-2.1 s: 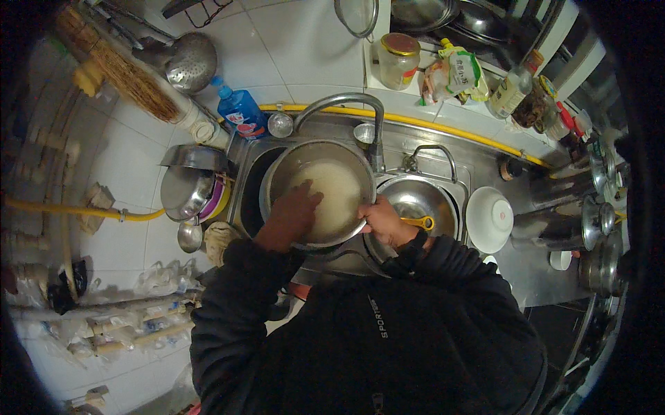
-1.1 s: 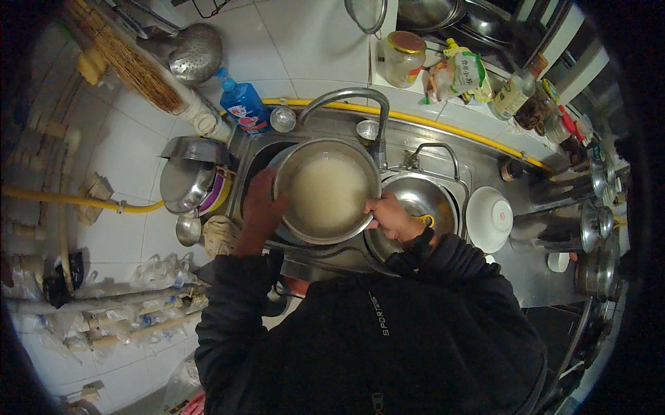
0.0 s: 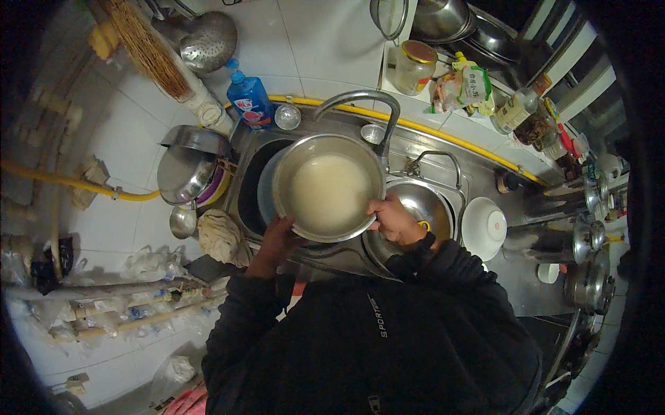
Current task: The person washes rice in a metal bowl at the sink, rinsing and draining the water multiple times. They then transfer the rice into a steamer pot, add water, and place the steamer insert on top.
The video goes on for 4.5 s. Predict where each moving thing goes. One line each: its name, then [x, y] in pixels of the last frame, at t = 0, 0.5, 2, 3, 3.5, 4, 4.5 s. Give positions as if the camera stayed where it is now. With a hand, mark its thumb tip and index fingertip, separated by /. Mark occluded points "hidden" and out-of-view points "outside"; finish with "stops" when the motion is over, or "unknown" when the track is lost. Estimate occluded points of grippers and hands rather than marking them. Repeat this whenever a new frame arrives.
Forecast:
metal bowl of rice: [329, 188] [326, 193] [231, 291] [205, 292] [202, 285] [198, 283] [194, 282]
left hand: [290, 217]/[296, 207] [298, 228]/[304, 215] [205, 325]/[217, 310] [202, 305]/[214, 301] [199, 301]/[214, 294] [193, 302]/[203, 291] [193, 308]/[201, 297]
right hand: [368, 207]/[362, 200] [364, 211]/[359, 202] [269, 308]/[261, 293] [235, 314]/[230, 292] [230, 306]/[224, 283] [225, 304]/[219, 281] [222, 303]/[215, 280]

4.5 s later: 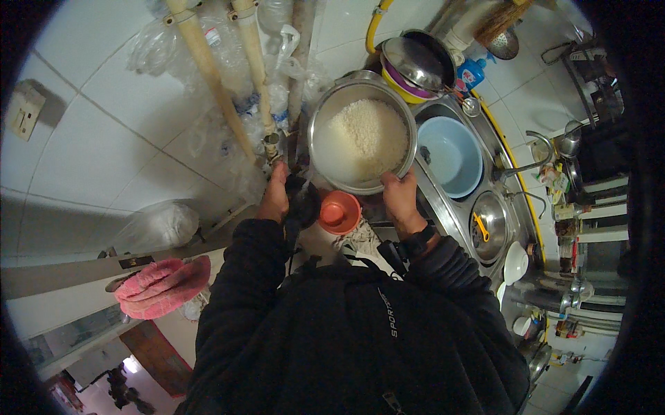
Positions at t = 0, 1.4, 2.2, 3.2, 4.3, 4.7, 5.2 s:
metal bowl of rice: [363, 136] [350, 133] [355, 140] [474, 195] [496, 292] [467, 377] outside
left hand: [279, 164]/[289, 161] [276, 172]/[288, 170] [276, 176]/[291, 175] [429, 215]/[426, 203] [488, 251]/[479, 248] [470, 340]/[466, 341] [437, 403]/[434, 402]
right hand: [383, 175]/[392, 151] [377, 171]/[394, 143] [378, 176]/[381, 159] [474, 224]/[464, 214] [437, 356]/[426, 353] [362, 404]/[354, 399] outside

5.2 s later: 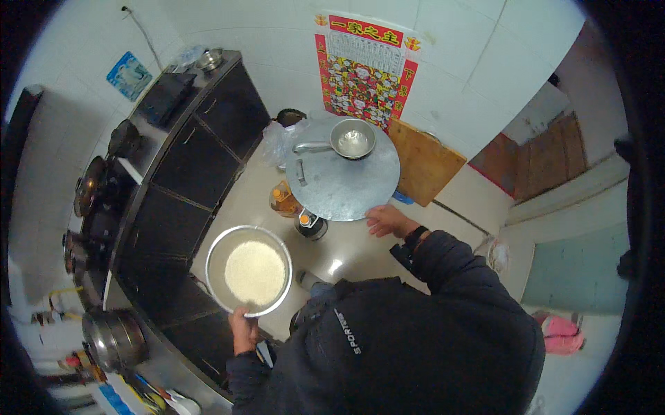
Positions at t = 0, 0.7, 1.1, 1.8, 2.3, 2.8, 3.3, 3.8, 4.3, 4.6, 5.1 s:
metal bowl of rice: [248, 271] [282, 199] [282, 206] [284, 208] [311, 192] [340, 171] [338, 169] [338, 169] [332, 175] [307, 187] [273, 215]
metal water ladle: [348, 140] [348, 140] [348, 140] [351, 142] [376, 138] [396, 170] [377, 170] [378, 165] [407, 164] [395, 160] [360, 155]
large round metal lid: [342, 169] [342, 169] [342, 169] [342, 169] [342, 169] [342, 169] [342, 169] [342, 169] [335, 172] [315, 182] [287, 201]
left hand: [243, 308]/[245, 301] [264, 237]/[264, 228] [260, 243]/[264, 234] [260, 242]/[263, 232] [287, 218]/[291, 214] [321, 191]/[322, 189] [319, 190]/[319, 187] [304, 213]/[300, 213] [298, 223]/[296, 221] [268, 229]/[267, 230] [239, 262]/[236, 253]
right hand: [366, 213]/[366, 218] [328, 150]/[328, 169] [326, 154]/[321, 163] [325, 146]/[323, 147] [360, 165]/[360, 167] [386, 204]/[389, 202] [379, 200]/[383, 200] [385, 193]/[388, 185] [397, 194]/[400, 191] [392, 190]/[397, 185] [366, 179]/[373, 177]

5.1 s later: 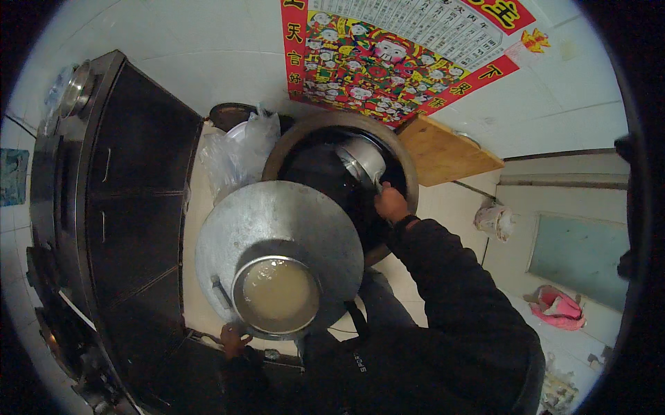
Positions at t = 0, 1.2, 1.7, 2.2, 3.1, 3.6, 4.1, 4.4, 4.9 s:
metal bowl of rice: [275, 296] [309, 250] [349, 211] [349, 211] [349, 211] [349, 211] [350, 211] [345, 213] [297, 232]
metal water ladle: [363, 164] [419, 191] [441, 218] [426, 222] [420, 208] [422, 203] [431, 191] [428, 181] [385, 170]
large round metal lid: [279, 259] [310, 223] [339, 193] stops
left hand: [250, 336]/[240, 325] [251, 284]/[253, 280] [289, 256]/[290, 251] [271, 280]/[270, 275] [262, 312]/[259, 306] [260, 307]/[263, 305] [332, 248]/[330, 243] [326, 251]/[325, 248] [286, 281]/[281, 265]
right hand: [378, 198]/[385, 190] [429, 252]/[429, 239] [450, 282]/[449, 265] [442, 284]/[440, 264] [438, 271]/[438, 253] [440, 266]/[441, 248] [441, 253]/[439, 236] [438, 240]/[436, 223] [401, 225]/[397, 212]

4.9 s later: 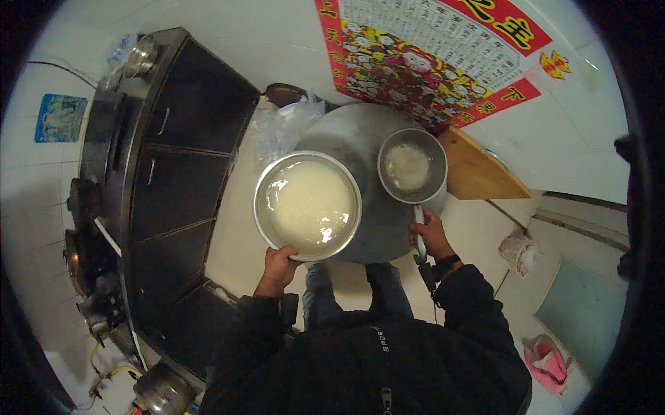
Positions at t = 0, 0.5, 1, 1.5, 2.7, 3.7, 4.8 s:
metal bowl of rice: [308, 205] [278, 196] [278, 186] [267, 181] [201, 219] [209, 219] [236, 226]
metal water ladle: [412, 172] [404, 166] [421, 172] [432, 182] [429, 218] [443, 228] [284, 179]
left hand: [295, 248]/[296, 233] [287, 242]/[286, 234] [289, 233]/[287, 225] [271, 221]/[276, 217] [224, 246]/[230, 234] [230, 246]/[238, 235] [255, 250]/[260, 240]
right hand: [411, 226]/[412, 213] [401, 220]/[404, 208] [415, 230]/[417, 218] [423, 247]/[426, 235] [423, 293]/[426, 277] [440, 356]/[441, 313] [339, 337]/[337, 287]

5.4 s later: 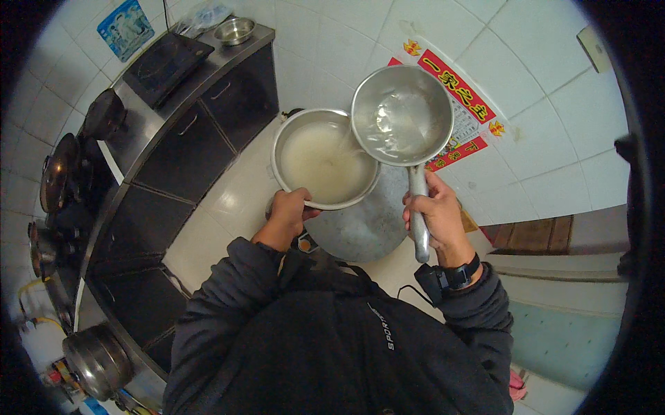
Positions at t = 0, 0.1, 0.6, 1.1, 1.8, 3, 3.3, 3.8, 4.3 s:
metal bowl of rice: [325, 159] [325, 159] [309, 165] [290, 190] [298, 183] [271, 183] [243, 193] [196, 157] [165, 104]
metal water ladle: [404, 123] [405, 126] [410, 175] [383, 190] [386, 189] [386, 185] [386, 185] [386, 185] hidden
left hand: [309, 194]/[310, 195] [307, 193]/[308, 193] [290, 201]/[290, 197] [275, 228]/[275, 221] [281, 223]/[284, 218] [255, 231]/[258, 222] [227, 236]/[233, 229] [132, 282]/[145, 274] [127, 292]/[136, 288]
right hand: [409, 200]/[408, 175] [413, 200]/[409, 176] [398, 220]/[399, 210] [374, 224]/[375, 216] [391, 204]/[393, 197] [331, 150]/[313, 142] [289, 197]/[278, 182] [234, 174]/[227, 166] [194, 105]/[189, 105]

